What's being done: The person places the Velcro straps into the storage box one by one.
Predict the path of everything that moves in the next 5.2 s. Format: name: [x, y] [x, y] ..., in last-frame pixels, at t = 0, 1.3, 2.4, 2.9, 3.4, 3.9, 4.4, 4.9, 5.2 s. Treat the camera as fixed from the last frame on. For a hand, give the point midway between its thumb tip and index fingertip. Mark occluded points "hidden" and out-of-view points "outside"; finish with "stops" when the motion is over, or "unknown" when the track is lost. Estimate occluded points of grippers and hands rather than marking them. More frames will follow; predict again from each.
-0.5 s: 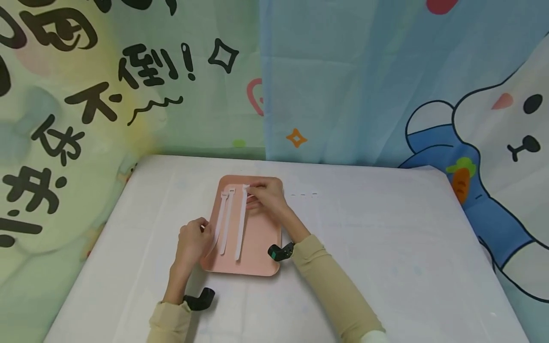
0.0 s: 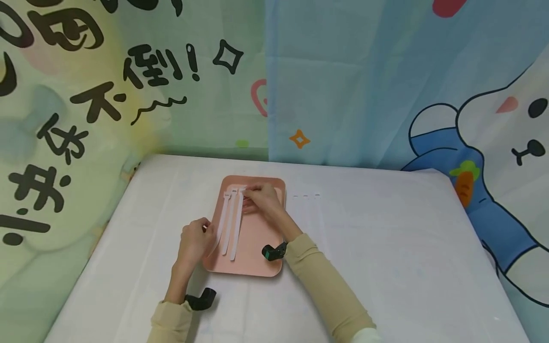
right hand: [256, 191] [257, 195] [283, 192] [315, 191] [336, 190] [332, 190] [330, 192] [333, 188] [334, 182]

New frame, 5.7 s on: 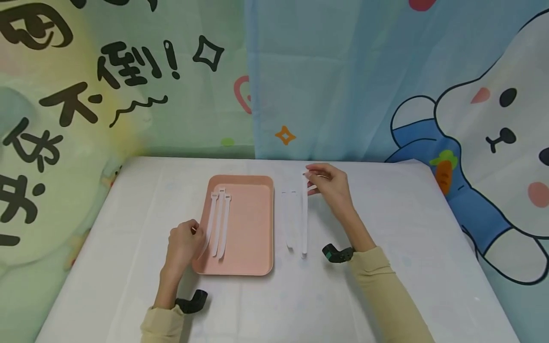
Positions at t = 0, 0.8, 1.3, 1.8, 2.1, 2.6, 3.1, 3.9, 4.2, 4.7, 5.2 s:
white Velcro strap: [305, 213] [265, 215] [246, 216] [240, 217] [237, 219] [234, 222] stops
right hand: [317, 170] [280, 172] [262, 176] [257, 179] [255, 181] [251, 185] [250, 187] [252, 187] [254, 184] [275, 176] [311, 180]

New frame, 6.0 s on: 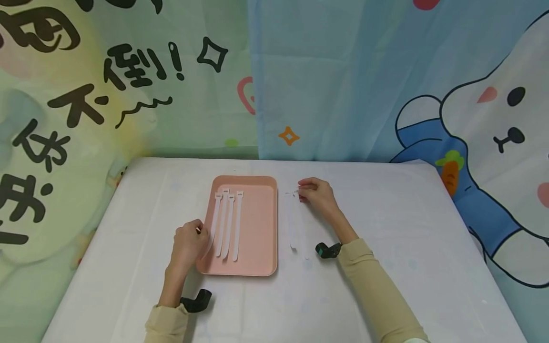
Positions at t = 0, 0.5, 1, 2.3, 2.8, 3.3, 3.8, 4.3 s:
white Velcro strap: [302, 226] [301, 224] [302, 223] [256, 221] [245, 226] [245, 229] stops
right hand: [309, 186] [308, 185] [311, 180] [271, 180] [259, 190] stops

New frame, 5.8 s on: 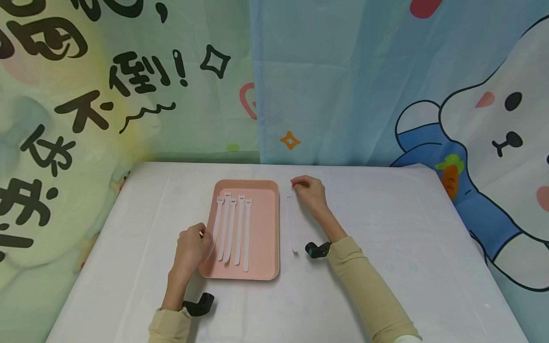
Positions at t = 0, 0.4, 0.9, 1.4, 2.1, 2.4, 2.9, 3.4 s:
white Velcro strap: [292, 226] [292, 226] [291, 227] [292, 224] [277, 217] [263, 221] [254, 222] [254, 223]
right hand: [304, 184] [301, 187] [300, 193] [300, 187] [288, 179] [274, 183] [267, 190] [268, 192]

